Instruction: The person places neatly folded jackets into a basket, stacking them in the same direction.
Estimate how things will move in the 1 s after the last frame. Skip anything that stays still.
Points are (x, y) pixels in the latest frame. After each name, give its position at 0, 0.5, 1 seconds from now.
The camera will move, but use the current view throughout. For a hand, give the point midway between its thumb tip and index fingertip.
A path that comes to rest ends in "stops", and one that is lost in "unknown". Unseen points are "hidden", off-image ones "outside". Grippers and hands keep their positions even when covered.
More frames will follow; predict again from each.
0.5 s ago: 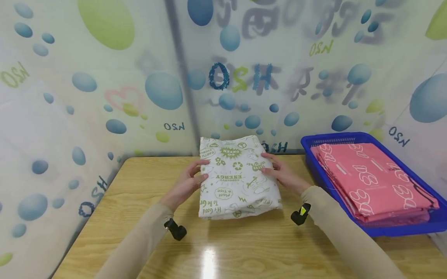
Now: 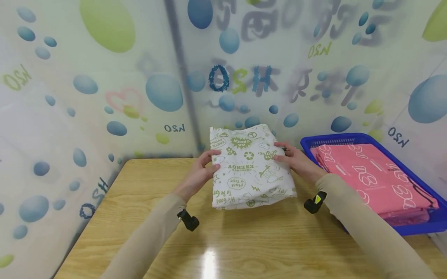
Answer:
folded white jacket with green print: (250, 167) (272, 154) (313, 145)
left hand: (217, 159) (239, 145) (277, 134)
right hand: (270, 150) (294, 137) (333, 129)

